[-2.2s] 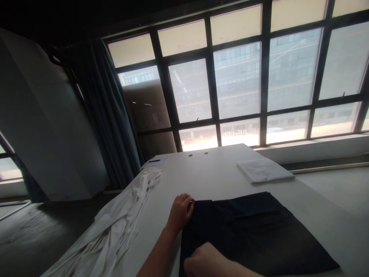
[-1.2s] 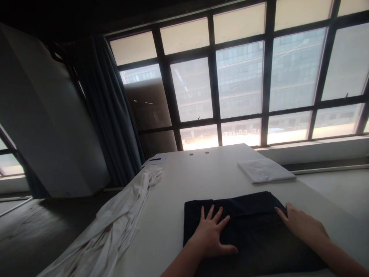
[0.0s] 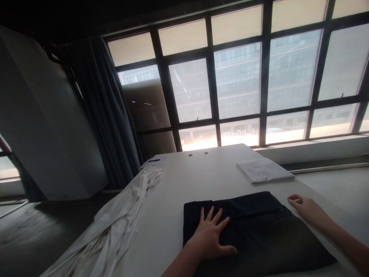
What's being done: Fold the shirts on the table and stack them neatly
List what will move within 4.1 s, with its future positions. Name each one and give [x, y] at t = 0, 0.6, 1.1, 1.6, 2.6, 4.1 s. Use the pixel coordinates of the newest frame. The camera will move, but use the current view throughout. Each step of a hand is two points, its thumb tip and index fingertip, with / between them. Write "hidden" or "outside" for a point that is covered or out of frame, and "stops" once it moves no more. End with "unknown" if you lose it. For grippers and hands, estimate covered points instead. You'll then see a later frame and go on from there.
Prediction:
dark navy shirt: hidden [250, 232] [250, 231] [250, 230] [252, 223] [222, 236]
right hand: [288, 197]/[289, 202] [271, 203]/[274, 206] [272, 205]/[265, 194] [272, 203]/[266, 194] [263, 184]/[257, 174] [232, 199]/[231, 201]

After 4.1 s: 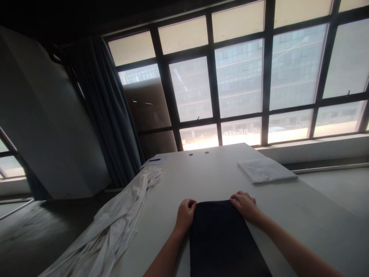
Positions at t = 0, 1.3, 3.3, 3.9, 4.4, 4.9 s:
dark navy shirt: [222, 239] [217, 244] [212, 234] [218, 215] [216, 210] [216, 207]
left hand: [196, 203]/[196, 205] [214, 227]/[214, 211] outside [225, 263]/[219, 219] [210, 233]/[218, 224] [200, 218]/[209, 210]
right hand: [232, 200]/[232, 202] [216, 224]/[212, 211] [219, 220]/[214, 206] [223, 222]/[219, 205] [218, 227]/[219, 222] [243, 223]/[229, 211]

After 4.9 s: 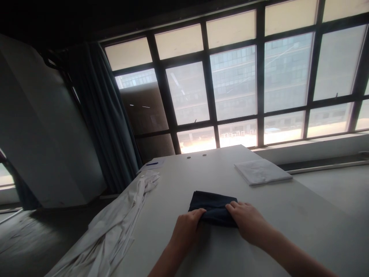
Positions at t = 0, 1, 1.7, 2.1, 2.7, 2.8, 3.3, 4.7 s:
dark navy shirt: [214, 209] [223, 229] [216, 216] [216, 219] [210, 208] [209, 207] [210, 202] [209, 200]
left hand: [198, 221]/[207, 213] [193, 225]/[191, 215] [236, 265]/[221, 223] [239, 267]/[235, 245] [210, 228]/[213, 226] [208, 227]/[211, 222] [204, 227]/[207, 214] [205, 219]/[208, 219]
right hand: [240, 224]/[227, 213] [239, 184]/[236, 184] [218, 220]/[216, 218] [226, 208]/[227, 220] [219, 238]/[212, 226] [221, 236]/[213, 227] [226, 215]/[221, 214] [222, 230]/[213, 212]

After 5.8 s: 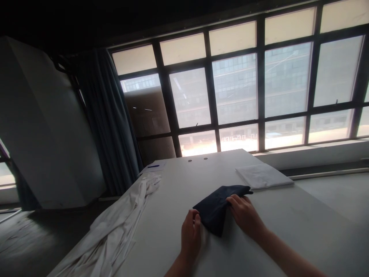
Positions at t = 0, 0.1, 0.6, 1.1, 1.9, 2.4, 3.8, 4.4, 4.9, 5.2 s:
dark navy shirt: [218, 206] [220, 204] [278, 192] [262, 171] stops
white shirt: [118, 233] [118, 233] [118, 233] [118, 233] [118, 233] [118, 233] [109, 234] [181, 238] [192, 225] [224, 229]
left hand: [198, 215]/[201, 218] [194, 212]/[198, 217] [204, 220]/[205, 221] [206, 225]/[208, 225] [207, 228]/[210, 227] [209, 230]/[212, 229] [133, 194]/[133, 194] outside [227, 272]/[218, 230] [219, 273]/[213, 231]
right hand: [231, 206]/[226, 203] [235, 198]/[231, 196] [270, 169]/[270, 168] [272, 178]/[269, 178] [261, 184]/[258, 178] [251, 196]/[253, 187] [222, 223]/[220, 214] [223, 220]/[219, 209] [245, 196]/[243, 194] [281, 179]/[281, 175]

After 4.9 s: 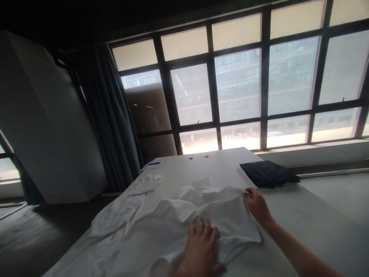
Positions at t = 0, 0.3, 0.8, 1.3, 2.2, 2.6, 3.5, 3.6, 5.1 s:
white shirt: [193, 223] [226, 228] [226, 243] [211, 241] [207, 234] [209, 238] [215, 244] [215, 244] [211, 228]
left hand: [229, 272]/[219, 229] [220, 273]/[214, 230] [222, 235]/[217, 219] [198, 204]/[198, 205] [174, 191]/[175, 191] [190, 212]/[193, 198] [165, 195]/[177, 198] [181, 211]/[186, 203] [209, 226]/[208, 215]
right hand: [248, 195]/[246, 194] [286, 178]/[285, 175] [236, 200]/[231, 196] [238, 226]/[226, 211] [239, 209]/[239, 211] [241, 219]/[231, 203] [270, 232]/[257, 222] [255, 228]/[247, 212] [241, 189]/[239, 192]

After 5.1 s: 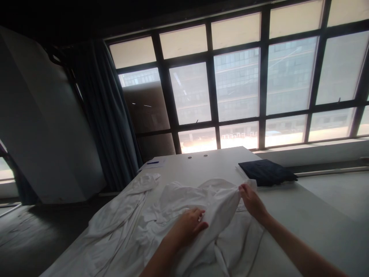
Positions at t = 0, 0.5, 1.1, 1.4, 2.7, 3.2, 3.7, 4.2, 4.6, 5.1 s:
white shirt: [210, 227] [210, 230] [202, 224] [201, 224] [217, 231] [221, 245] [224, 253] [218, 252] stops
left hand: [208, 225]/[206, 214] [203, 233]/[204, 226] [200, 224]/[194, 206] [200, 225]/[197, 205] [206, 263]/[201, 217] outside [227, 251]/[222, 267] [208, 220]/[205, 221] [189, 218]/[183, 211] unknown
right hand: [240, 187]/[238, 191] [245, 195]/[239, 205] [242, 200]/[247, 197] [242, 201]/[245, 204] [254, 199]/[254, 199] [264, 198]/[271, 197] [222, 222]/[216, 211] [232, 212]/[235, 217] [235, 210]/[240, 218] [235, 209]/[239, 218]

